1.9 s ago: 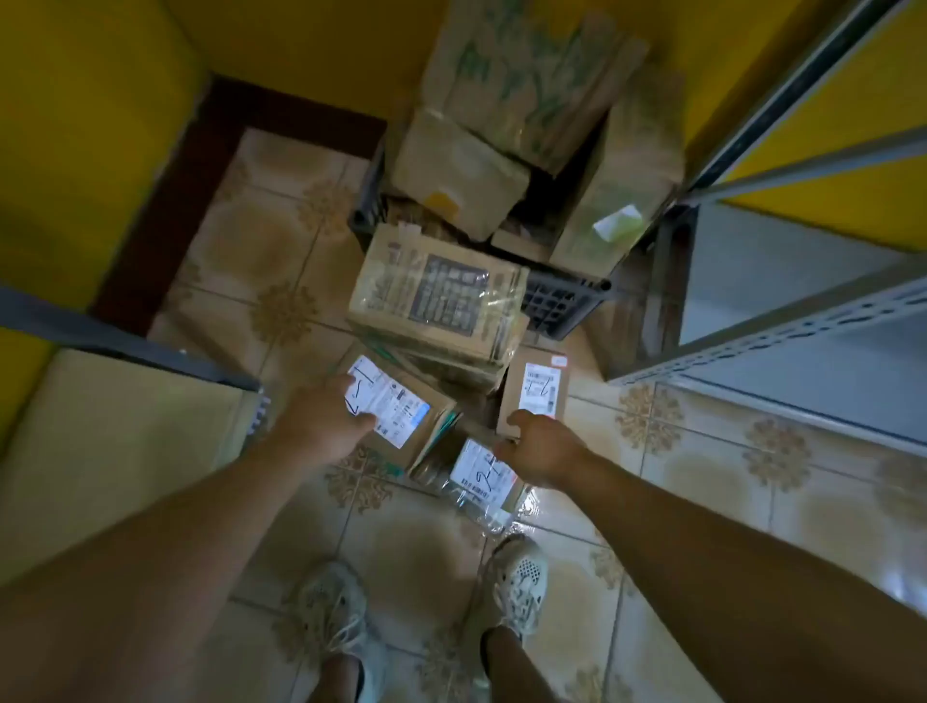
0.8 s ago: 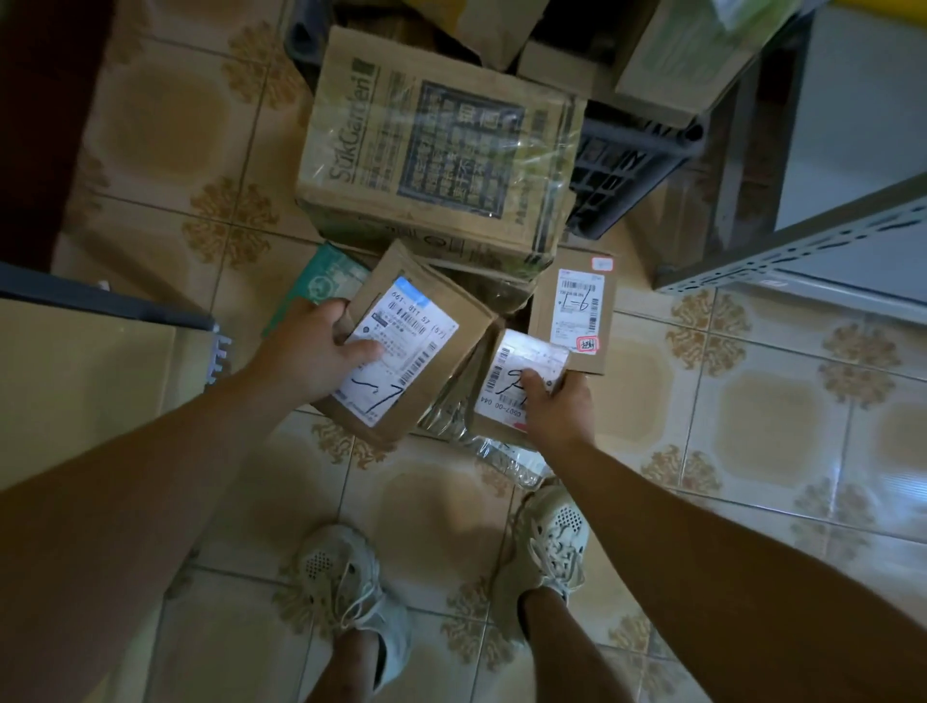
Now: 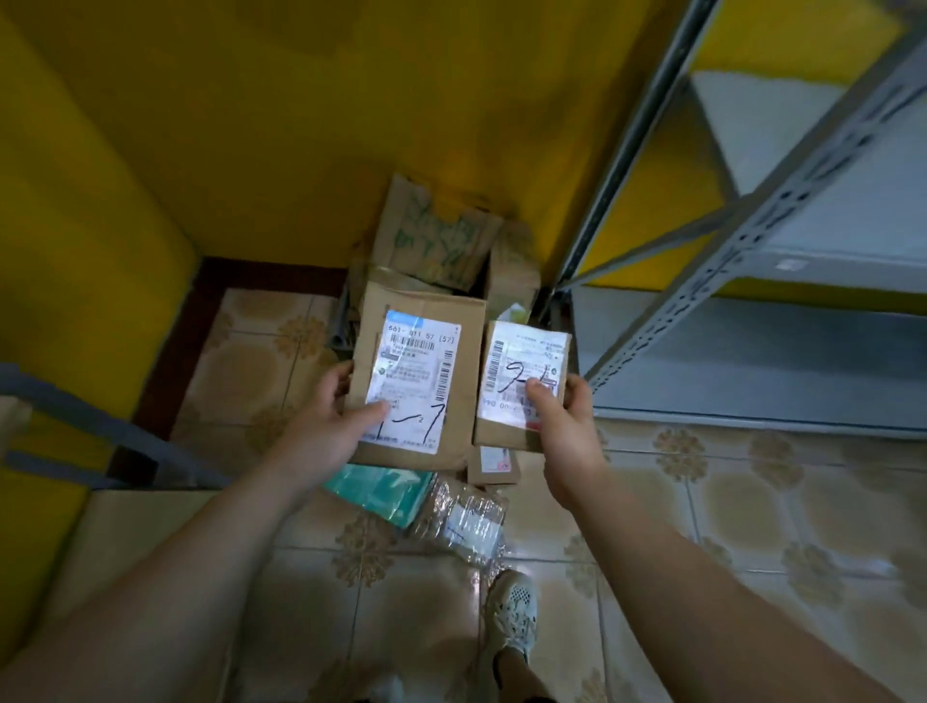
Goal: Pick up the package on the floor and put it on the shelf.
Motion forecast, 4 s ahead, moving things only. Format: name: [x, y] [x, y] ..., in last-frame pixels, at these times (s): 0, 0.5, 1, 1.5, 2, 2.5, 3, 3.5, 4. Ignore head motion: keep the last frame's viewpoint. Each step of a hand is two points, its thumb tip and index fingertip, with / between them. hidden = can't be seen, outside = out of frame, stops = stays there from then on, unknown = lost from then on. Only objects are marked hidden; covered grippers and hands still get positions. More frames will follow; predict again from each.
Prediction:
brown box with blue-cornered label marked 1-7: [414, 377] [692, 313] hidden outside outside outside outside outside [804, 385]
small brown box with white label: [521, 384] outside hidden hidden outside outside outside outside [885, 375]
left hand: [385, 400]/[365, 369] [594, 330]/[586, 144] unknown
right hand: [527, 386]/[549, 375] outside unknown

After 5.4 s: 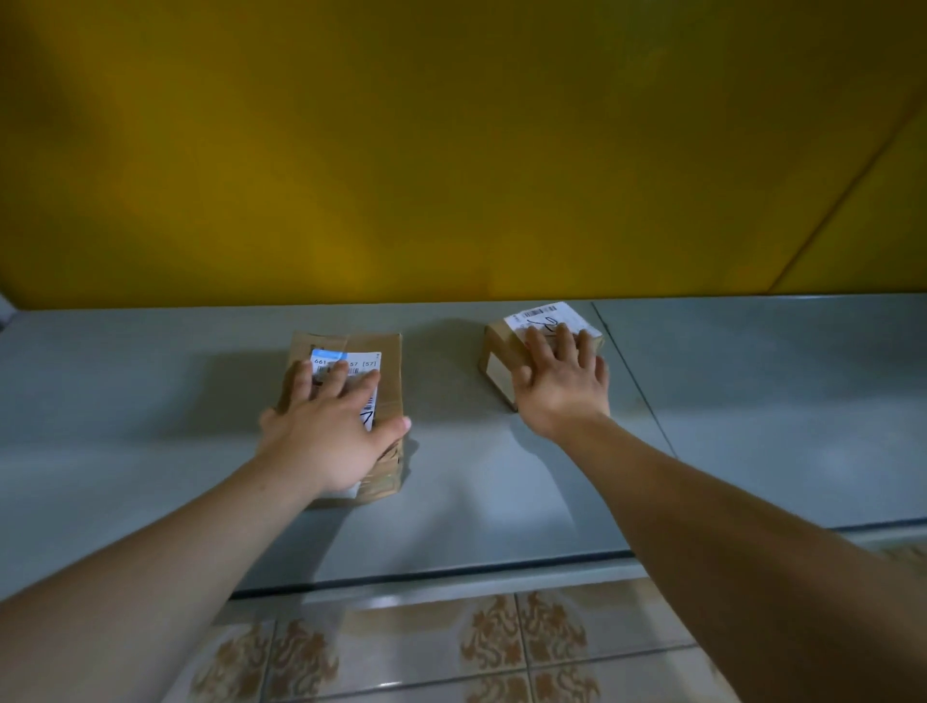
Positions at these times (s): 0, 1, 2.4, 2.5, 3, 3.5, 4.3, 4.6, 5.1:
brown box with blue-cornered label marked 1-7: [345, 413] [382, 388] [771, 357] [766, 336] [784, 303] [809, 299] [765, 321] hidden hidden
small brown box with white label: [542, 352] [535, 305] [546, 306] [546, 306] [546, 306] [546, 306] [546, 306] [546, 306] hidden
left hand: [405, 412]/[373, 362] [421, 426]/[373, 358] [709, 408]/[719, 364] [688, 376]/[709, 341] [692, 331]/[707, 297] [712, 336]/[708, 287] [254, 482]/[225, 396] outside unknown
right hand: [521, 362]/[533, 325] [500, 313]/[519, 283] [756, 420]/[762, 381] [760, 411]/[769, 374] [761, 413]/[764, 377] [768, 412]/[766, 378] [350, 376]/[370, 301] outside unknown

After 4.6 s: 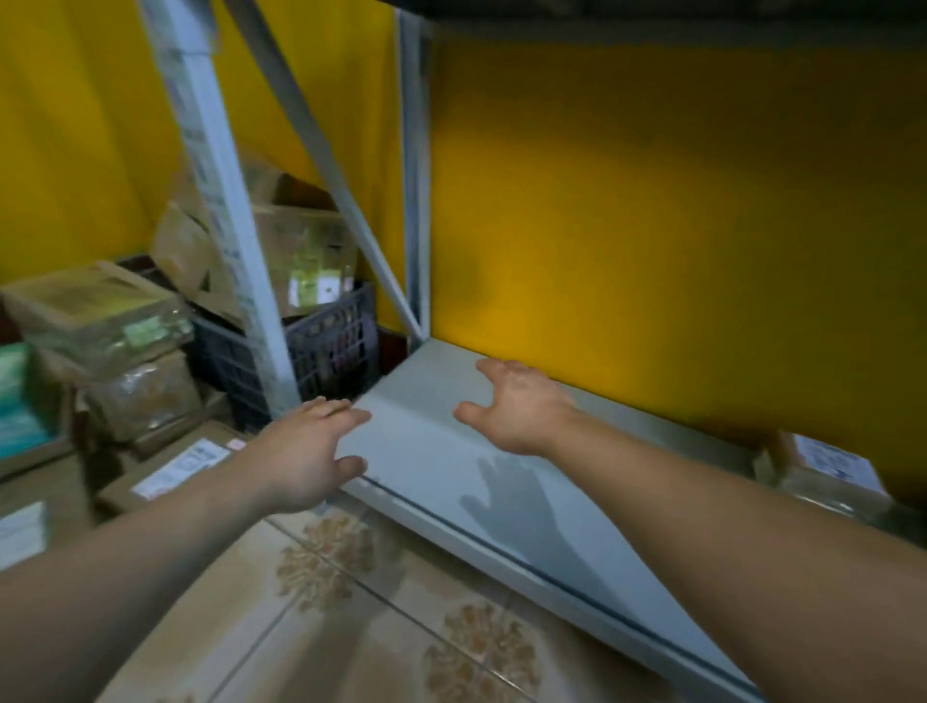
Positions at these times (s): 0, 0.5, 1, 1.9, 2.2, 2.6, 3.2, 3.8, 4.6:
flat tape-covered parcel with white label: [36, 522] [36, 522] [36, 522] [14, 531] [31, 558] [35, 563] outside outside outside
flat brown mailer box with red stickers: [177, 471] [177, 471] [177, 471] [177, 471] [182, 470] [181, 466] [153, 513] [134, 507] [230, 505]
crumpled taped parcel marked 9-1: hidden hidden hidden hidden [133, 529] [133, 529] [133, 529] [133, 529] [182, 478]
left hand: [371, 455]/[372, 399] [77, 481]/[85, 436] [4, 504]/outside outside outside outside outside outside [157, 504]/[164, 497]
right hand: [452, 401]/[481, 353] [149, 410]/[190, 366] [126, 443]/[164, 428] [97, 471]/[148, 463] [149, 486]/[212, 481] [155, 483]/[174, 490] [147, 528]/[165, 514] [136, 491]/[171, 497] [233, 498]/[258, 505]

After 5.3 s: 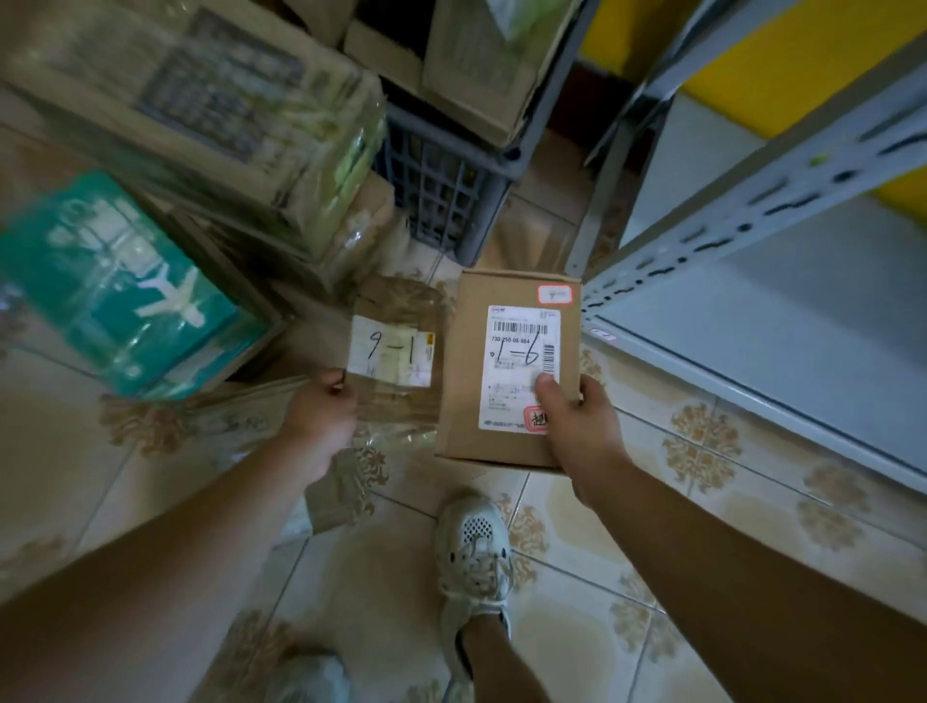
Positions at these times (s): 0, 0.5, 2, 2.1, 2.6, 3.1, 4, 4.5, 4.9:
flat brown mailer box with red stickers: [511, 368] hidden hidden hidden hidden hidden outside outside outside
crumpled taped parcel marked 9-1: [394, 355] hidden hidden hidden hidden hidden outside outside outside

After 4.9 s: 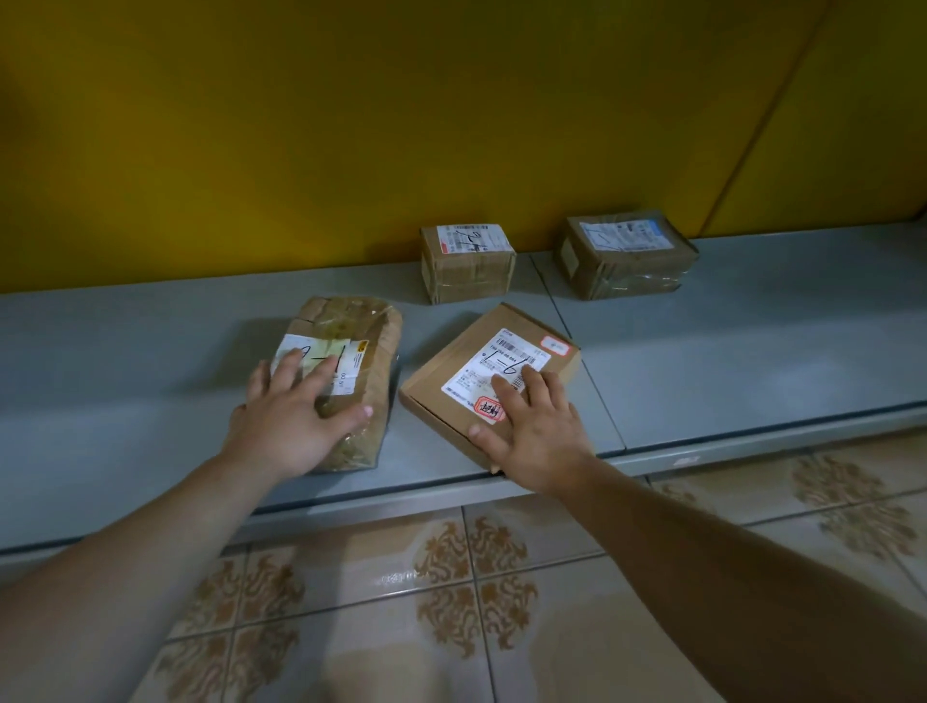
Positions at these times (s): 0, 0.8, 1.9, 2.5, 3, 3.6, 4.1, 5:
flat brown mailer box with red stickers: [490, 384] [499, 379] [497, 379] [511, 377] [512, 390] [513, 392] [513, 392] [502, 388]
crumpled taped parcel marked 9-1: [336, 377] [334, 378] [286, 341] [279, 326] [279, 316] [281, 297] stops
left hand: [365, 403]/[330, 352] [367, 413]/[327, 355] [287, 383]/[277, 320] [281, 363]/[273, 305] [293, 360]/[279, 291] [285, 335]/[278, 280] [287, 424]/[258, 388] [300, 447]/[264, 404]
right hand: [471, 422]/[496, 370] [458, 432]/[489, 371] [323, 492]/[346, 431] [393, 421]/[414, 374] [309, 462]/[328, 393] [305, 461]/[328, 396] [329, 456]/[332, 414] [454, 450]/[452, 376]

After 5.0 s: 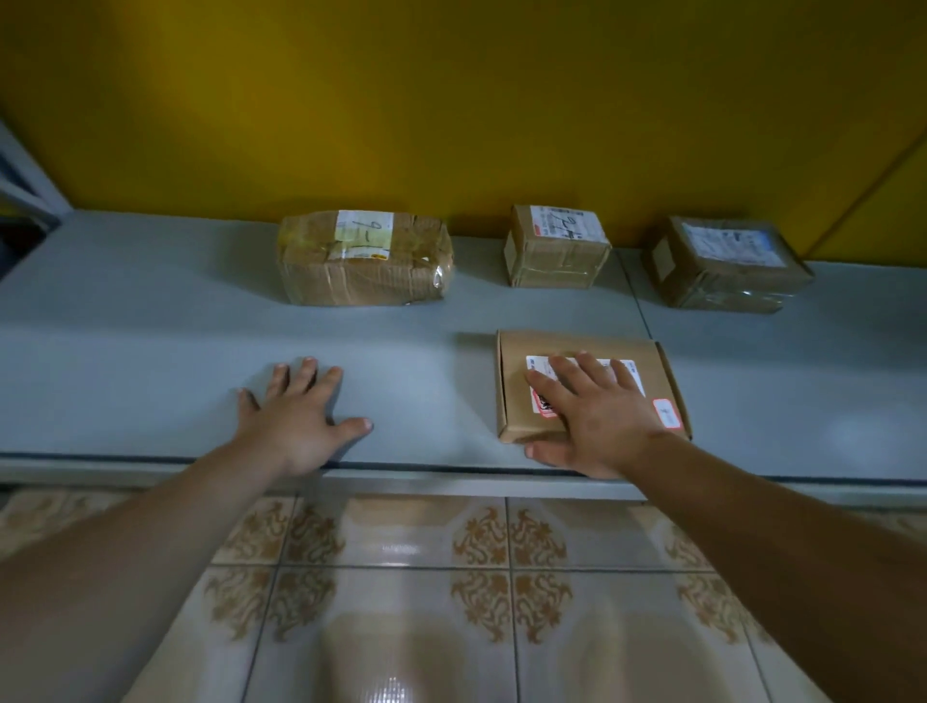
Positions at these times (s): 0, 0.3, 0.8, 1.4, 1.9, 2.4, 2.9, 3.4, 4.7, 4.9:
flat brown mailer box with red stickers: [591, 388] [551, 394] hidden hidden hidden hidden hidden hidden hidden hidden
left hand: [367, 411]/[335, 361] [257, 427]/[235, 365] unknown
right hand: [524, 443]/[528, 365] [386, 366]/[403, 291] unknown

